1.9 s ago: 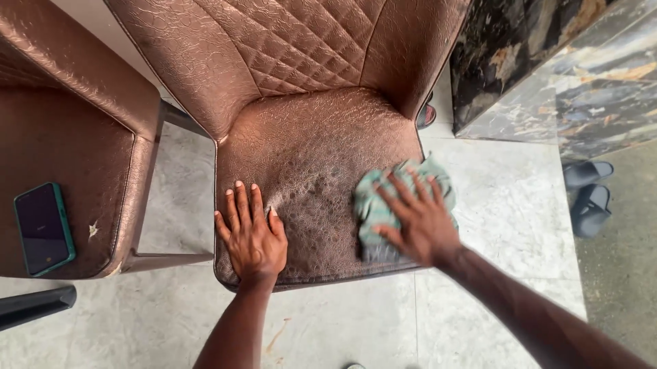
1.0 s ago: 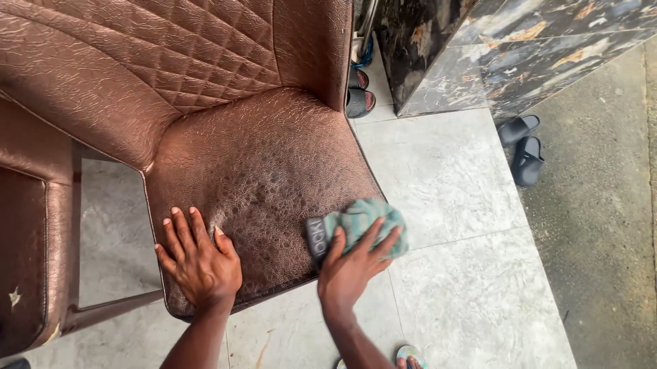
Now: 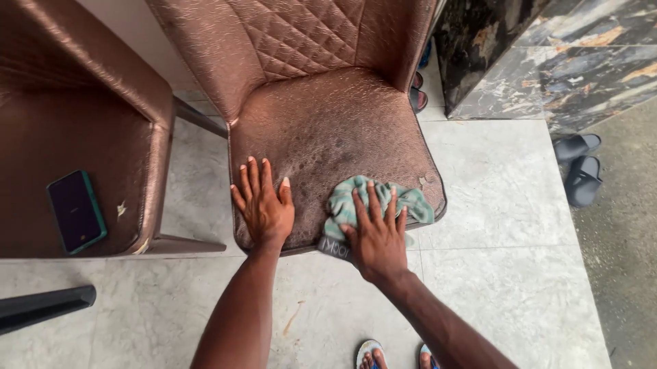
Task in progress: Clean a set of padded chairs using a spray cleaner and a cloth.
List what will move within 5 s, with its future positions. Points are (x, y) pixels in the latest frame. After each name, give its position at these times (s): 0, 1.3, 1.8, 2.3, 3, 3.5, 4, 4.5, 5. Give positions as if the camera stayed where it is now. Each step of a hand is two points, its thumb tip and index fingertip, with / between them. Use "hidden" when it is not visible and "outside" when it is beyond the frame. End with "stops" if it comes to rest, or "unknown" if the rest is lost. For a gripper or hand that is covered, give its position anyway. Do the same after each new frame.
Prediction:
green striped cloth with grey waistband: (372, 215) (322, 195) (327, 209) (323, 165) (340, 131) (335, 125) (285, 140) (294, 138) (275, 169)
left hand: (286, 181)/(263, 160) (342, 154)/(326, 129) (356, 201)/(360, 172) (339, 116)/(325, 94) (365, 115)/(371, 96) (360, 105)/(358, 85) (301, 115)/(280, 95) (312, 120)/(285, 93) (281, 151)/(237, 143)
right hand: (343, 226)/(356, 191) (364, 150)/(367, 119) (365, 155)/(366, 125) (364, 156)/(365, 127) (361, 167)/(371, 138) (357, 163)/(369, 135) (358, 159)/(370, 124) (361, 158)/(373, 124) (365, 156)/(376, 122)

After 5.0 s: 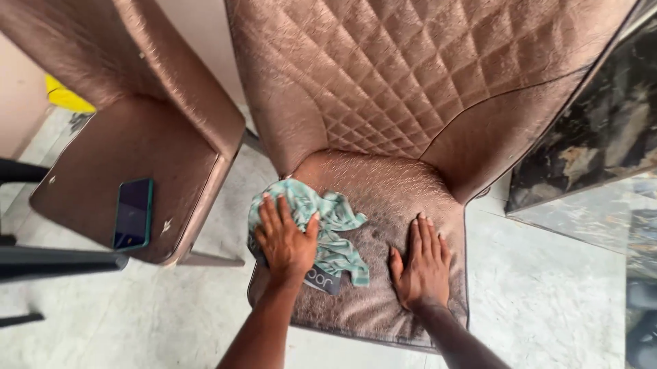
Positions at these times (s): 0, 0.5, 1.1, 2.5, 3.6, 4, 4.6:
green striped cloth with grey waistband: (306, 232) (298, 266) (327, 286) (347, 291) (362, 238) (368, 252) (368, 252)
left hand: (316, 216)/(280, 196) (290, 257)/(251, 259) (327, 286)/(287, 322) (366, 291)/(317, 281) (389, 239)/(365, 205) (304, 241)/(285, 217) (307, 241)/(284, 214)

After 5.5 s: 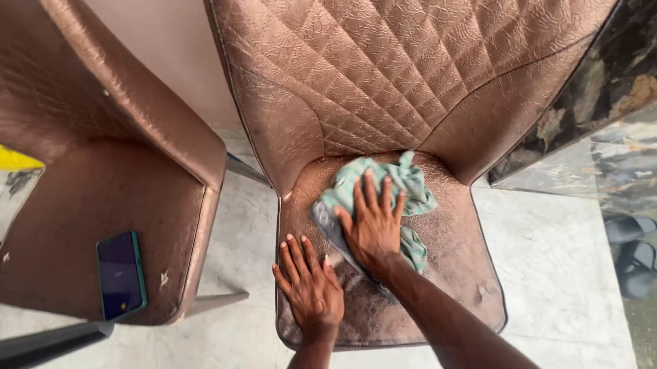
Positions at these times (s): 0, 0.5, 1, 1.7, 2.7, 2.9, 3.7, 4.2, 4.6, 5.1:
green striped cloth with grey waistband: (375, 210) (403, 230) (358, 211) (378, 197) (394, 197) (415, 196) (420, 242) (418, 238) (424, 248) (456, 232)
left hand: (327, 260)/(301, 237) (330, 259)/(301, 237) (328, 259)/(301, 238) (327, 260)/(300, 238) (329, 260)/(301, 237) (330, 257)/(303, 235) (329, 262)/(303, 240) (343, 258)/(315, 240) (381, 265)/(350, 243) (387, 263)/(350, 239)
right hand: (339, 210)/(360, 180) (389, 216)/(421, 183) (336, 220)/(345, 178) (359, 193)/(361, 166) (378, 190)/(398, 164) (403, 190)/(440, 169) (397, 239)/(435, 206) (396, 237)/(430, 204) (407, 251)/(440, 213) (459, 211)/(478, 190)

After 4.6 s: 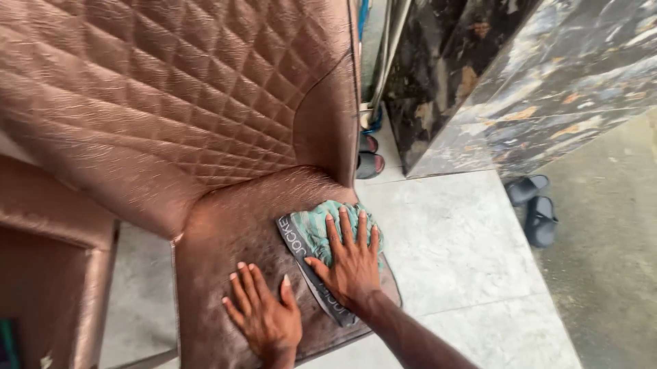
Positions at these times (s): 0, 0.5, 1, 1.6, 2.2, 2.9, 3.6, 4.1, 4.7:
green striped cloth with grey waistband: (331, 251) (361, 228) (361, 260) (384, 283) (348, 236) (314, 224) (345, 253) (324, 217) (299, 205)
left hand: (287, 279)/(253, 265) (293, 276)/(253, 262) (292, 277)/(256, 261) (292, 279)/(254, 263) (293, 277)/(256, 261) (284, 281)/(255, 262) (286, 297)/(256, 266) (283, 280)/(254, 264) (280, 280)/(251, 263)
right hand: (307, 260)/(332, 215) (347, 209)/(370, 184) (338, 250)/(373, 208) (381, 271)/(398, 258) (320, 227)/(356, 189) (290, 220)/(317, 182) (309, 252)/(341, 226) (285, 214)/(308, 183) (276, 206)/(304, 170)

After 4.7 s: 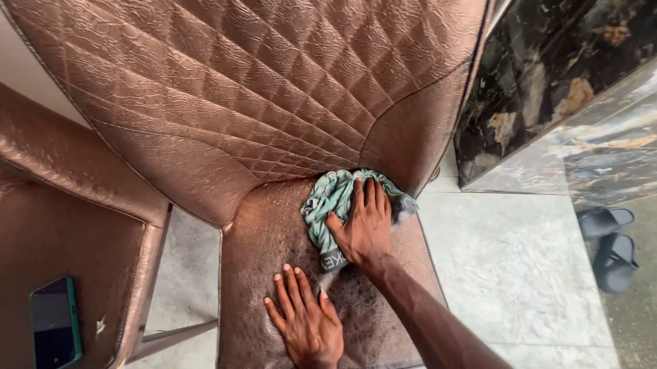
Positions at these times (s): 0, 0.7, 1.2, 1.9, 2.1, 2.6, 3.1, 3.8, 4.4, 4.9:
green striped cloth with grey waistband: (351, 213) (363, 229) (355, 244) (355, 255) (360, 219) (336, 217) (332, 215) (306, 216) (285, 216) (302, 212)
left hand: (321, 289)/(294, 266) (319, 292)/(291, 267) (319, 293)/(293, 271) (317, 296)/(289, 269) (318, 295)/(290, 270) (317, 294)/(288, 272) (254, 280)/(222, 263) (270, 286)/(214, 269) (274, 291)/(216, 273) (274, 294)/(214, 274)
right hand: (328, 211)/(362, 176) (361, 243)/(368, 199) (363, 252)/(351, 228) (333, 272)/(323, 241) (333, 225)/(333, 202) (301, 227)/(312, 193) (299, 207)/(314, 180) (269, 217)/(280, 189) (251, 228)/(255, 198) (280, 238)/(282, 201)

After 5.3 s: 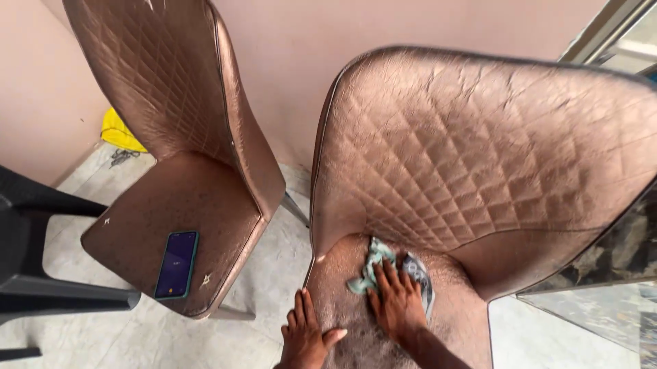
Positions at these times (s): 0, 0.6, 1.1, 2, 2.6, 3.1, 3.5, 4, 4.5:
green striped cloth with grey waistband: (393, 277) (420, 316) (571, 337) (655, 118) (491, 50) outside (543, 69) outside outside
left hand: (345, 331)/(301, 292) (338, 342)/(302, 301) outside/(323, 277) (381, 140)/(351, 47) (381, 67)/(382, 73) (371, 88)/(371, 100) (382, 80)/(382, 88) (362, 97)/(363, 102) (433, 101)/(402, 47)
right hand: (371, 290)/(378, 264) (404, 306)/(408, 279) (554, 279)/(542, 215) (601, 60)/(611, 6) (430, 65)/(420, 2) (642, 87)/(639, 51) (474, 38)/(493, 27) (600, 30)/(603, 82) outside

